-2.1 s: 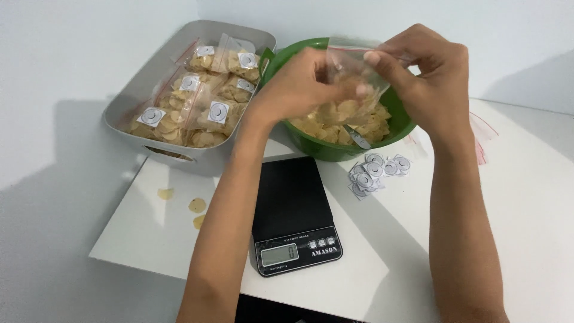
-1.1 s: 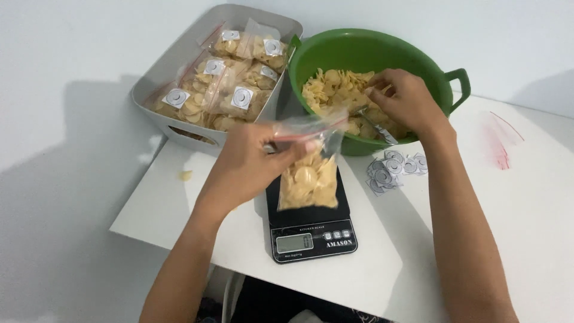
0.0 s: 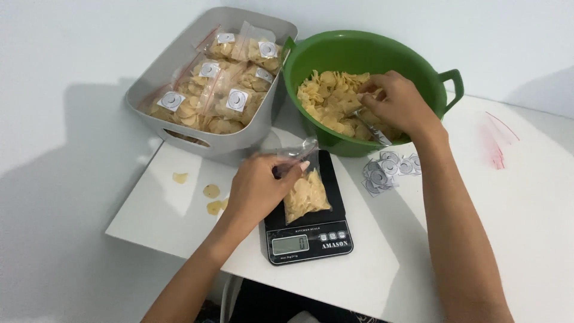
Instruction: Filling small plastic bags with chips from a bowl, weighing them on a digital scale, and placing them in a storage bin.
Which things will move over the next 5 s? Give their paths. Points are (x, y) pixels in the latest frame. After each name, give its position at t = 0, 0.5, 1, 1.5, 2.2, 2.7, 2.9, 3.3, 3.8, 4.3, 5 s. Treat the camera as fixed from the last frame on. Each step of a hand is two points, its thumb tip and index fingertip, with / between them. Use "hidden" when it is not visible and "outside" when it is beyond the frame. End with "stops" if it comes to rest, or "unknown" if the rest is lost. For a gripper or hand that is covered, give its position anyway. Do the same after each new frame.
clear zip bag of chips: (303, 184) (300, 183) (300, 183) (300, 183) (303, 183) (335, 157) (341, 120) (339, 94) (378, 54) (335, 49) (322, 53)
metal spoon: (371, 128) (371, 128) (371, 128) (371, 128) (371, 128) (371, 128) (371, 128) (371, 128) (371, 128) (371, 128) (375, 87)
left hand: (301, 167)/(299, 165) (270, 145)/(272, 128) (258, 143)/(256, 134) (275, 148)/(269, 134) (302, 149)/(306, 157) (353, 89)/(343, 117) (343, 56)/(346, 75) (335, 40)/(335, 55) (371, 115)/(343, 11) (344, 88)/(298, 24) (344, 69)/(300, 36)
right hand: (362, 98)/(363, 91) (357, 95)/(365, 93) (359, 98)/(364, 94) (358, 102)/(361, 98) (358, 102)/(361, 97) (379, 108)/(376, 109) (381, 87)/(378, 90) (373, 66)/(361, 54) (365, 65)/(396, 31) (391, 95)/(364, 81) (392, 65)/(385, 70)

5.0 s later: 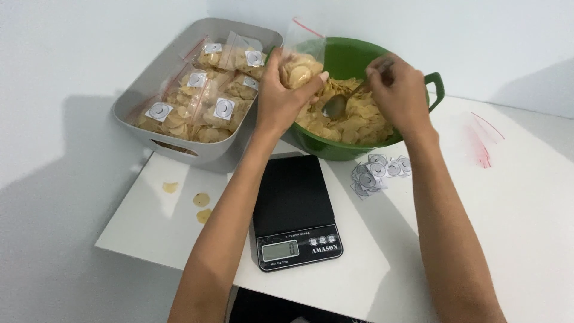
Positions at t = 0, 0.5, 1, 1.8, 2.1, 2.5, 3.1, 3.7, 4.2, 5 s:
clear zip bag of chips: (302, 61) (300, 67) (297, 64) (311, 65) (317, 66) (320, 67) (327, 41) (297, 132) (288, 174) (290, 189)
metal spoon: (352, 93) (345, 102) (343, 93) (407, 42) (429, 28) (395, 28) (356, 115) (353, 135) stops
left hand: (324, 76)/(281, 45) (318, 66)/(295, 43) (311, 60)/(295, 40) (329, 70)/(303, 40) (336, 74)/(312, 44) (338, 76)/(313, 46) (333, 73)/(294, 7) (310, 169)/(277, 126) (309, 188)/(272, 167) (308, 195)/(269, 182)
right hand: (372, 70)/(366, 75) (359, 92)/(346, 104) (378, 80)/(365, 85) (446, 27)/(430, 42) (480, 9)/(454, 27) (437, 14)/(417, 25) (364, 126)/(354, 117) (351, 91)/(357, 103) (344, 105)/(345, 97) (341, 107)/(344, 102)

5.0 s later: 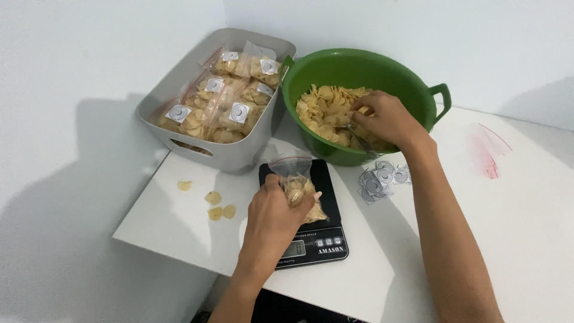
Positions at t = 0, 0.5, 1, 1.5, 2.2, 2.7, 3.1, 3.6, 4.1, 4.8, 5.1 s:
clear zip bag of chips: (299, 189) (299, 196) (299, 196) (299, 196) (313, 169) (333, 99) (343, 88) (367, 76) (334, 76) (315, 73) (322, 74)
metal spoon: (361, 140) (361, 140) (361, 140) (361, 140) (361, 140) (361, 140) (361, 140) (361, 140) (361, 140) (364, 108) (360, 104)
left hand: (316, 196)/(279, 183) (282, 156)/(255, 157) (274, 144)/(268, 151) (284, 149)/(281, 148) (310, 145)/(319, 145) (334, 40)/(334, 46) (342, 57)/(344, 58) (365, 107)/(337, 44) (346, 102)/(309, 46) (336, 72)/(304, 41) (342, 77)/(327, 61)
right hand: (350, 114)/(353, 110) (351, 117)/(352, 113) (351, 115)/(351, 110) (350, 114)/(353, 108) (350, 115)/(353, 109) (358, 96)/(355, 93) (345, 104)/(358, 61) (353, 89)/(378, 55) (343, 103)/(368, 92) (365, 100)/(360, 105) (378, 80)/(368, 101)

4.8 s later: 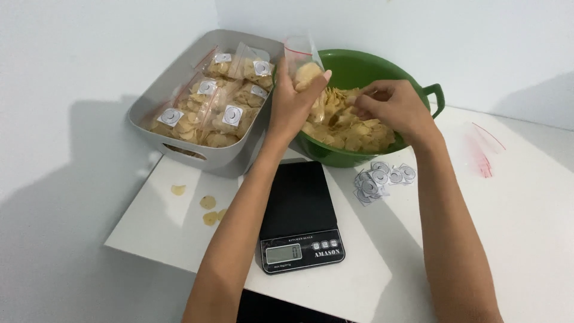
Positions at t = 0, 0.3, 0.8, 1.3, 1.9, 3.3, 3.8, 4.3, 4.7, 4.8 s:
clear zip bag of chips: (307, 74) (313, 76) (313, 72) (303, 70) (304, 69) (325, 76) (325, 73) (321, 70) (303, 70) (302, 69)
metal spoon: (357, 109) (353, 105) (354, 107) (351, 109) (356, 91) (379, 83) (357, 109) (365, 108) (363, 106) (361, 105)
left hand: (328, 73)/(295, 42) (334, 79)/(318, 62) (335, 75)/(314, 51) (320, 61)/(297, 48) (322, 65)/(299, 49) (341, 78)/(319, 55) (340, 73)/(317, 52) (343, 71)/(312, 44) (320, 63)/(295, 42) (320, 62)/(293, 39)
right hand: (358, 101)/(353, 106) (371, 81)/(361, 102) (362, 89)/(350, 110) (365, 95)/(353, 110) (388, 76)/(369, 86) (408, 58)/(397, 66) (366, 88)/(359, 106) (367, 93)/(360, 107) (380, 87)/(368, 99) (383, 85)/(370, 97)

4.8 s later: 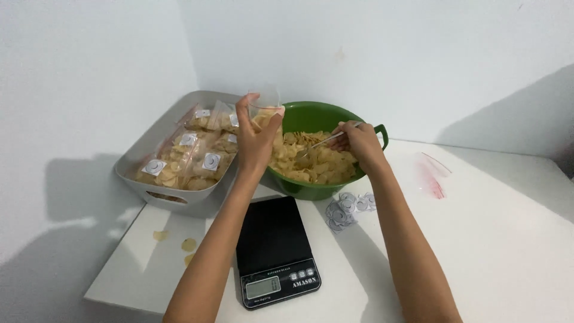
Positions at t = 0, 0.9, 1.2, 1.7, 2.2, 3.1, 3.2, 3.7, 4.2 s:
clear zip bag of chips: (267, 117) (294, 120) (296, 120) (294, 121) (295, 123) (304, 128) stops
metal spoon: (323, 142) (352, 95) (336, 99) (324, 136) (319, 161) (319, 170) stops
left hand: (281, 111)/(258, 94) (310, 127)/(287, 104) (310, 128)/(289, 107) (312, 127)/(288, 104) (312, 128)/(291, 103) (300, 122)/(286, 109) (300, 122)/(287, 111) (315, 146)/(302, 121) (311, 136)/(307, 122)
right hand: (339, 124)/(331, 135) (387, 83)/(370, 94) (368, 84)/(350, 94) (330, 138)/(325, 137) (324, 167)/(326, 163) (289, 146)/(291, 122) (289, 147)/(291, 124) (304, 126)/(304, 118) (314, 116)/(312, 118)

